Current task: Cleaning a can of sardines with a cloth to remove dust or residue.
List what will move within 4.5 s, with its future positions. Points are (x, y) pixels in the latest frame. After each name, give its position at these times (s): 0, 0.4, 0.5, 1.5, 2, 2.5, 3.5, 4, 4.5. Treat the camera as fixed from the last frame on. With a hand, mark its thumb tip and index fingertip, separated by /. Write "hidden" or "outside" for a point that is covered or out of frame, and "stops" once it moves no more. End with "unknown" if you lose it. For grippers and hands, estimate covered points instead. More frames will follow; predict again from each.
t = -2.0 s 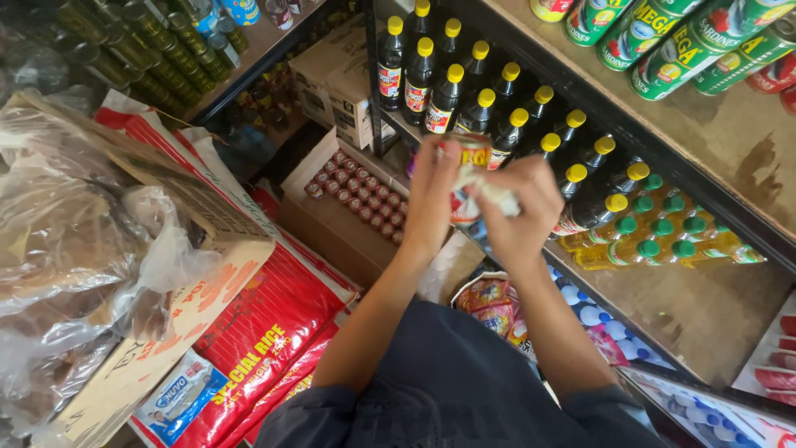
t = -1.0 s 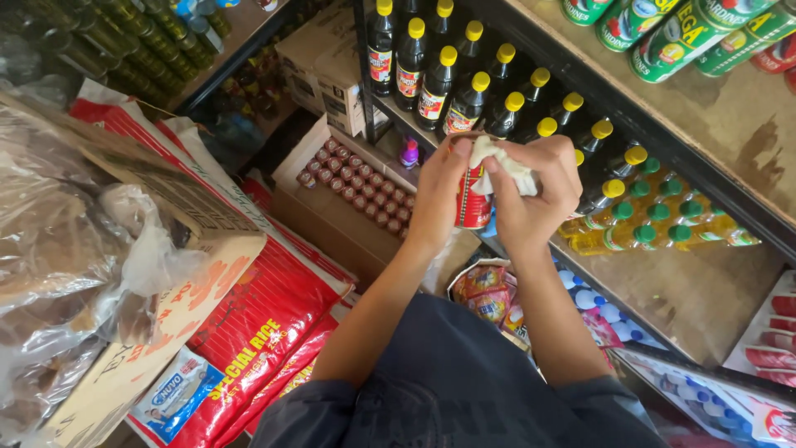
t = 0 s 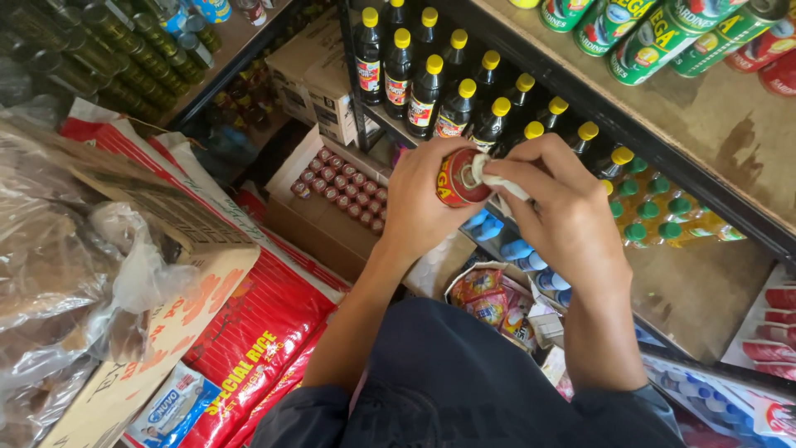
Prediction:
small white cloth: (495, 178) (486, 175) (487, 174) (484, 178) (488, 162) (485, 195) (481, 186) (482, 166) (488, 190)
left hand: (489, 197)/(470, 149) (481, 194)/(468, 150) (477, 188)/(464, 144) (481, 179)/(472, 147) (478, 165)/(470, 140) (474, 165)/(471, 137) (486, 160)/(473, 138) (483, 175)/(477, 142) (485, 174)/(469, 145)
right hand: (498, 186)/(490, 169) (487, 184)/(476, 163) (491, 176)/(483, 155) (468, 164)/(470, 160) (482, 151)/(481, 152) (473, 186)/(470, 184) (470, 177)/(470, 180) (480, 151)/(472, 151) (494, 181)/(481, 179)

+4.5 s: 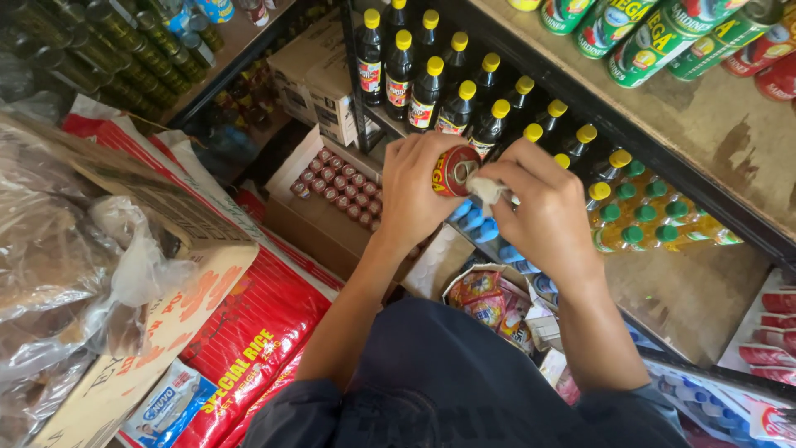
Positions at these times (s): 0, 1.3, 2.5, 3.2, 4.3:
red Mega sardine can: (455, 172) (458, 169) (444, 172) (438, 170) (437, 177)
small white cloth: (485, 190) (482, 187) (473, 188) (461, 191) (462, 194)
left hand: (482, 175)/(467, 146) (484, 176)/(479, 142) (469, 190)/(458, 146) (467, 184)/(448, 143) (460, 198)/(448, 147)
right hand: (492, 182)/(478, 180) (482, 167)/(472, 170) (469, 171)/(454, 170) (466, 177)/(448, 172) (464, 183)/(445, 180)

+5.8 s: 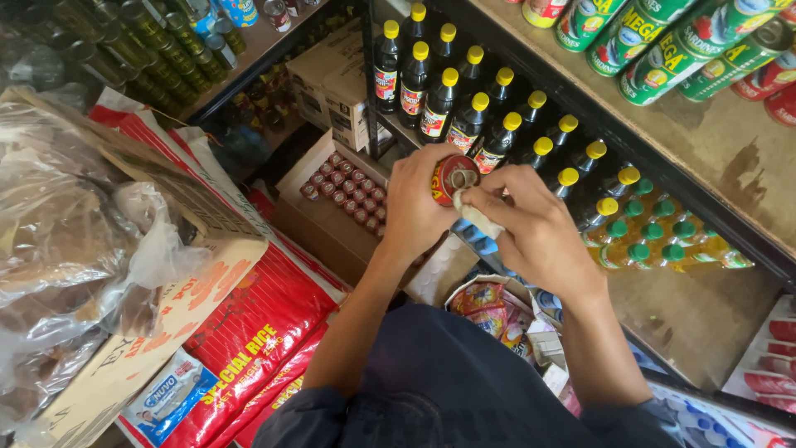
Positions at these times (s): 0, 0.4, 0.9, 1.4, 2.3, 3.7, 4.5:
red Mega sardine can: (454, 180) (453, 177) (452, 174) (456, 182) (437, 163) (451, 154) (443, 161)
small white cloth: (476, 215) (479, 182) (495, 196) (486, 196) (475, 180) (446, 185) (461, 182)
left hand: (474, 195)/(463, 154) (472, 191)/(466, 150) (475, 193)/(462, 147) (486, 199)/(472, 156) (417, 147)/(445, 148) (427, 134)/(453, 147) (426, 135)/(451, 146)
right hand: (510, 207)/(460, 192) (505, 180)/(481, 167) (525, 191)/(487, 179) (517, 197)/(476, 177) (464, 179)/(460, 174) (463, 178)/(445, 195) (483, 170)/(449, 169)

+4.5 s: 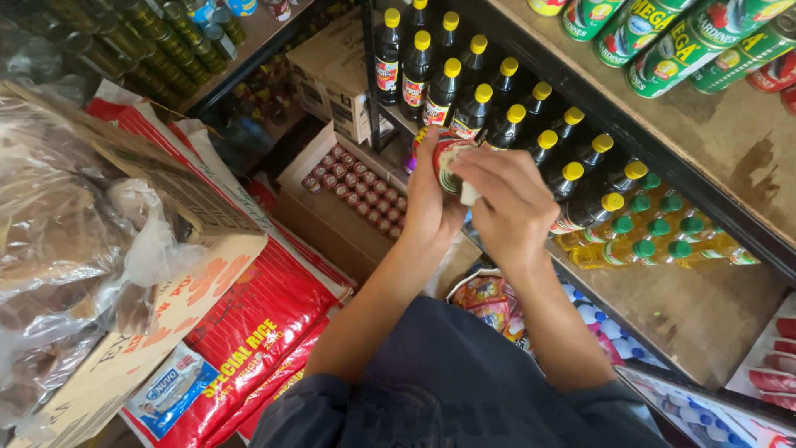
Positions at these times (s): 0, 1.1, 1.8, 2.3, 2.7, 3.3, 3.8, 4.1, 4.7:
red Mega sardine can: (446, 158) (379, 161) (352, 183) (419, 221) (546, 419) outside outside hidden (760, 175)
small white cloth: (464, 180) (430, 190) (448, 198) (455, 208) (478, 236) (475, 312) (521, 275) (541, 237) (547, 207)
left hand: (429, 131)/(454, 143) (413, 135)/(440, 145) (407, 137)/(435, 146) (409, 143)/(436, 151) (446, 180)/(470, 188) (428, 241)/(458, 245) (486, 239)/(412, 203) (556, 219)/(510, 171) (564, 172)/(542, 141)
right hand: (486, 168)/(452, 167) (459, 194)/(426, 194) (459, 179)/(429, 189) (474, 192)/(442, 202) (506, 233)/(474, 243) (495, 308)/(478, 318) (505, 279)/(502, 262) (555, 221)/(539, 209) (544, 193)/(541, 174)

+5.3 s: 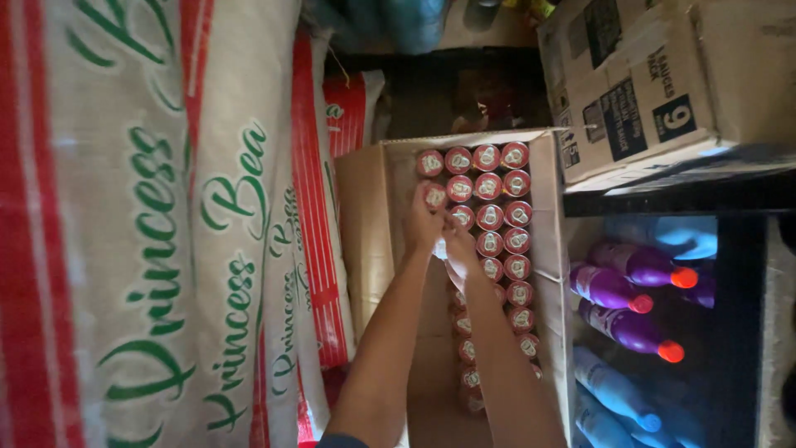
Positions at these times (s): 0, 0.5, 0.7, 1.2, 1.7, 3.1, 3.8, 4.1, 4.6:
red Mega sardine can: (433, 198) (237, 249) stops
small white cloth: (440, 248) (457, 230) (464, 213) (531, 192) (696, 149) hidden hidden (613, 138) (470, 165)
red Mega sardine can: hidden hidden hidden hidden hidden outside (706, 93) (540, 150) (457, 173)
left hand: (448, 210)/(436, 186) (451, 197)/(440, 187) (453, 191)/(451, 180) (543, 204)/(546, 172) (703, 155)/(711, 120) outside (729, 116)/(699, 54) (548, 135)/(553, 123) (449, 148)/(463, 146)
right hand: (442, 223)/(436, 211) (451, 207)/(458, 191) (472, 191)/(470, 188) (538, 178)/(537, 161) (656, 174)/(702, 125) (629, 184)/(656, 177) (620, 166)/(636, 168) (599, 146)/(627, 128) (482, 171)/(471, 157)

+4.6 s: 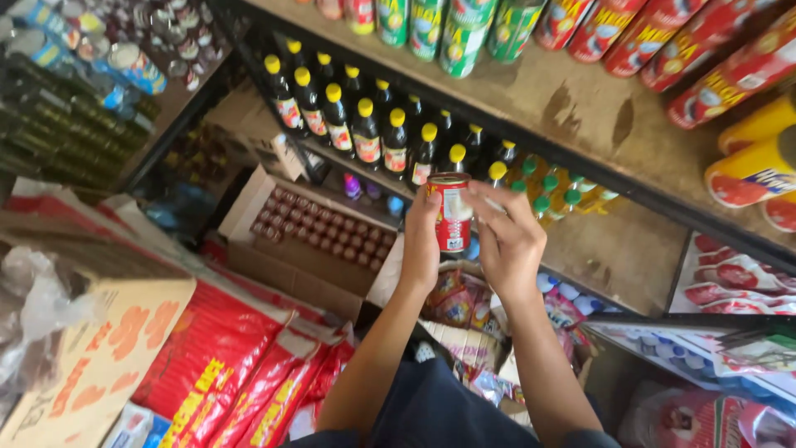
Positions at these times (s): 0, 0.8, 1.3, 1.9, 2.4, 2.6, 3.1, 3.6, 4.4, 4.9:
small white cloth: (463, 204) (405, 248) (396, 262) (366, 294) (373, 261) (365, 286) (369, 240) (360, 276) (366, 270) (376, 255)
red Mega sardine can: (450, 213) (399, 263) (392, 290) (354, 280) (370, 286) (351, 257) (368, 259) (345, 254) (357, 268) (371, 275)
left hand: (437, 192)/(449, 182) (385, 240)/(401, 229) (373, 265)/(383, 252) (338, 264)/(347, 253) (348, 260)/(361, 258) (330, 244)/(342, 234) (346, 235)/(364, 230) (329, 241)/(341, 232) (328, 244)/(361, 243) (352, 253)/(367, 245)
right hand: (477, 207)/(463, 197) (410, 250)/(396, 240) (394, 263)/(393, 263) (363, 296)/(363, 287) (368, 264)/(373, 252) (359, 286)/(362, 278) (359, 244)/(366, 232) (351, 282)/(356, 269) (356, 272)/(364, 263) (364, 258)/(372, 246)

